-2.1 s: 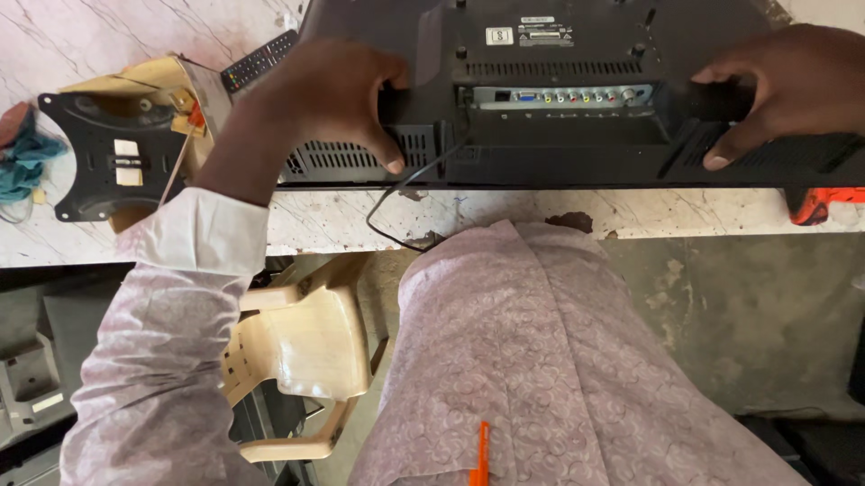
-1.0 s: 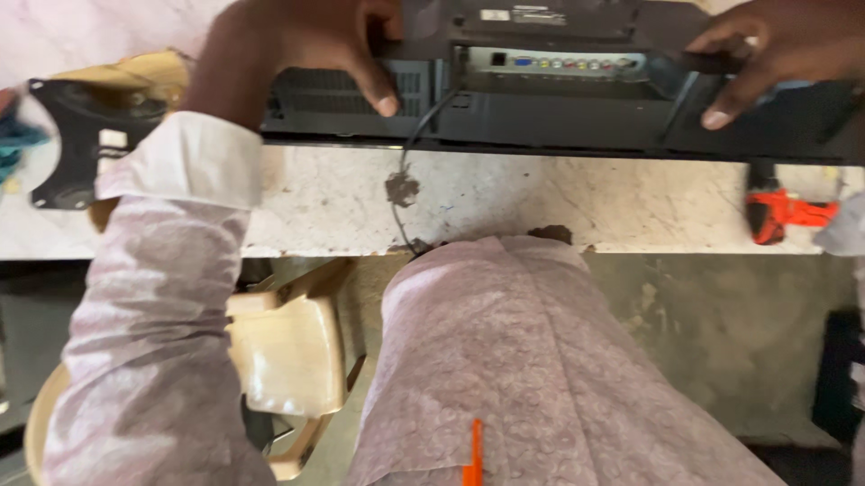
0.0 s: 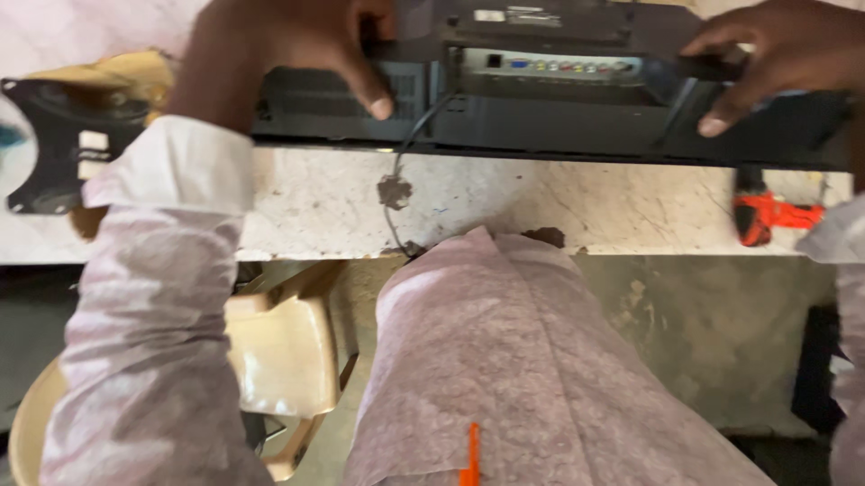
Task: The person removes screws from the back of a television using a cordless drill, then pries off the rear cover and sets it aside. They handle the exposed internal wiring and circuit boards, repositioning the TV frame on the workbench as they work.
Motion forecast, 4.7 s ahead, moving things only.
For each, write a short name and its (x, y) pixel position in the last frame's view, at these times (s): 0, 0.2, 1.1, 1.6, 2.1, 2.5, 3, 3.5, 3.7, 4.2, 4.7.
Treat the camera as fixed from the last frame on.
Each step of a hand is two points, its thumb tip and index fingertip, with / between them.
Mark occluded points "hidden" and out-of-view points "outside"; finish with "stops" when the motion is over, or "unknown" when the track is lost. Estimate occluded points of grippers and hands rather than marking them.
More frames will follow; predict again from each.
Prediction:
black flat-screen television: (541, 68) (536, 72) (600, 33) (618, 35) (634, 44) (614, 47) (565, 52) (573, 52) (574, 42) (591, 32) (593, 40)
black TV rear cover: (543, 47) (547, 44) (610, 3) outside outside (642, 2) (593, 14) (597, 12) (597, 4) outside outside
right hand: (703, 134)/(692, 60) (719, 124)/(696, 61) (763, 66)/(712, 5) (795, 67)/(763, 11) (820, 82)/(808, 25) outside outside outside outside outside outside

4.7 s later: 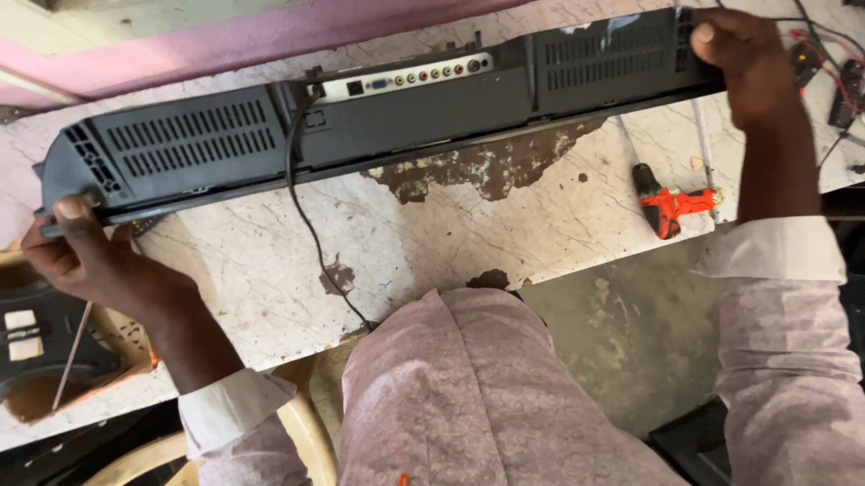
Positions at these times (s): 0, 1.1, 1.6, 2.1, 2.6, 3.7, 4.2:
black flat-screen television: (399, 111) (416, 127) (400, 184) (405, 193) (414, 204) (411, 211) (398, 210)
black TV rear cover: (403, 77) (412, 96) (420, 238) (423, 249) (428, 256) (424, 259) (407, 260)
left hand: (70, 209)/(62, 217) (102, 223)/(91, 224) (218, 348)/(228, 335) (267, 328)/(257, 328) (272, 329)/(262, 333) (388, 325)/(341, 272) (368, 307)/(317, 275)
right hand: (698, 39)/(695, 54) (707, 65)/(708, 44) (634, 221)/(611, 214) (576, 222)/(588, 218) (572, 224)/(579, 236) (534, 272)/(545, 232) (650, 223)/(662, 174)

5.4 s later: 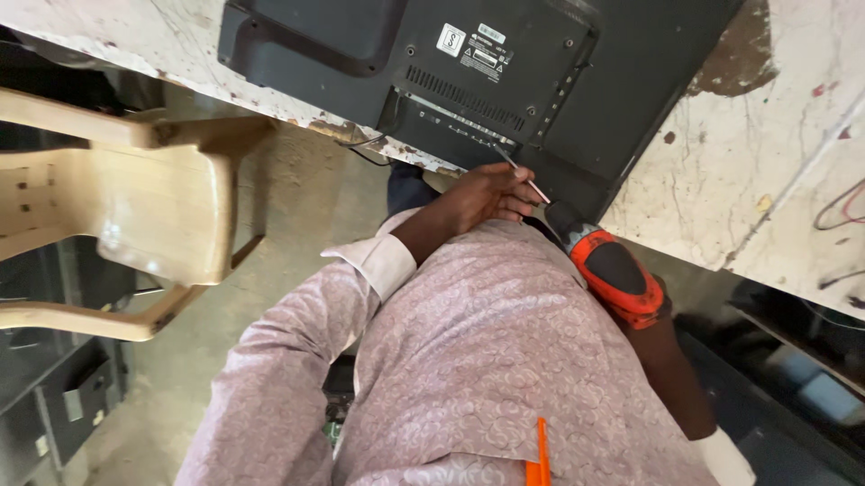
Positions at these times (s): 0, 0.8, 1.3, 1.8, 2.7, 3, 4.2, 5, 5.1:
orange cordless drill: (611, 270) (602, 253) (617, 251) (621, 231) (623, 225) (606, 242) (647, 236) (676, 275) (690, 279)
left hand: (521, 170)/(531, 178) (520, 173)/(535, 182) (520, 204)/(529, 207) (520, 199)/(525, 207) (520, 193)/(522, 203) (521, 193)/(523, 203) (509, 173)/(516, 183) (488, 141)/(476, 142) (479, 135)/(471, 135)
right hand: (596, 294)/(597, 274) (593, 289)/(606, 264) (600, 285)/(614, 265) (593, 261)/(625, 190) (590, 265)/(612, 185) (602, 266)/(596, 191) (622, 277)/(635, 194) (649, 301)/(653, 233) (655, 302)/(661, 236)

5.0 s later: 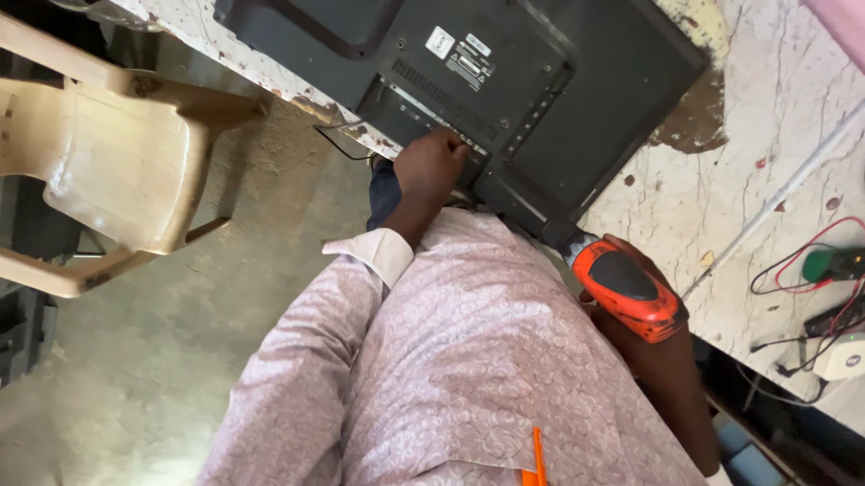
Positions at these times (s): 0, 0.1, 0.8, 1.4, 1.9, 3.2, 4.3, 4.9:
orange cordless drill: (623, 283) (634, 288) (532, 207) (525, 200) (531, 206) (511, 143) (585, 222) (596, 240)
left hand: (468, 150)/(456, 149) (460, 143)/(452, 142) (412, 150)/(413, 150) (425, 153)/(431, 162) (428, 153)/(434, 162) (434, 154)/(439, 158) (429, 122)/(441, 138) (395, 138)/(409, 125)
right hand: (597, 313)/(608, 248) (602, 315)/(614, 253) (510, 238)/(520, 166) (501, 225)/(506, 156) (506, 232)/(515, 161) (491, 191)/(492, 106) (556, 260)/(558, 185) (561, 260)/(578, 194)

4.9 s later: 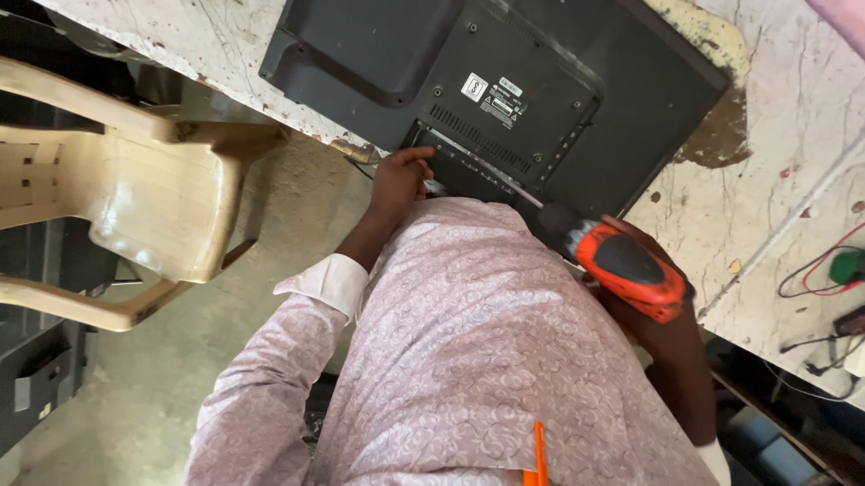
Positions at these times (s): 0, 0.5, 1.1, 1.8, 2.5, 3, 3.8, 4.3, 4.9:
orange cordless drill: (626, 267) (550, 233) (588, 239) (642, 280) (624, 273) (624, 276) (591, 231) (607, 227) (666, 277)
left hand: (419, 166)/(431, 152) (400, 152)/(402, 124) (379, 156)/(391, 150) (426, 132)/(433, 150) (494, 170)/(478, 187) (498, 171)/(481, 189) (492, 172)/(478, 184) (482, 165)/(489, 180) (492, 143)/(490, 169)
right hand: (593, 287)/(606, 224) (526, 236)/(533, 181) (547, 252)/(566, 195) (600, 296)/(615, 233) (591, 279)/(609, 219) (590, 274)/(608, 212) (582, 256)/(588, 185) (594, 260)/(601, 182) (634, 310)/(648, 238)

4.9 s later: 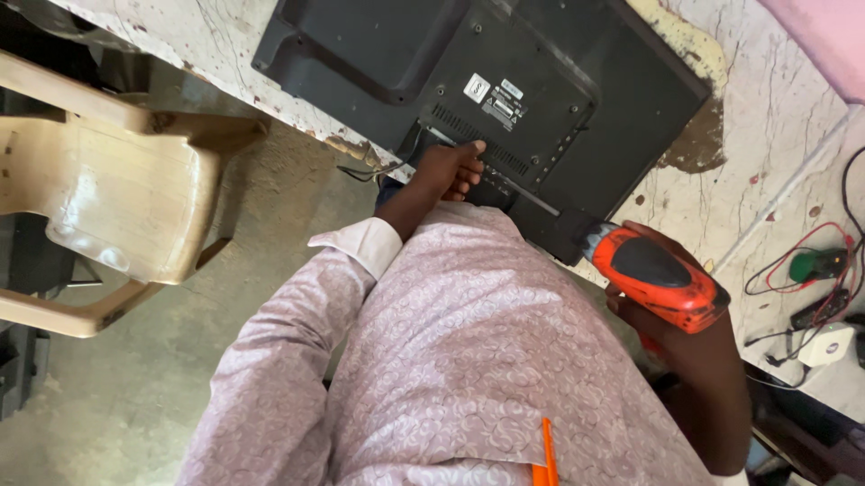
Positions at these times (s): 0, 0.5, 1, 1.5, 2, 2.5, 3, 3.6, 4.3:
black TV rear cover: (487, 127) (487, 127) (487, 127) (487, 127) (487, 127) (493, 130) (495, 134) (470, 178) (442, 201)
orange cordless drill: (654, 275) (723, 271) (647, 252) (646, 262) (655, 266) stops
left hand: (479, 144)/(476, 170) (469, 131)/(468, 149) outside/(297, 34) outside outside (361, 120)/(377, 90) (355, 125)/(375, 92) (349, 170)/(358, 127) (332, 180)/(338, 147)
right hand: (618, 307)/(630, 239) (675, 279)/(718, 247) (618, 250)/(660, 232) (625, 277)/(655, 265) (546, 271)/(587, 251) (516, 218)/(542, 205) (513, 231)/(541, 204) (496, 248)/(521, 218) (466, 263)/(491, 235)

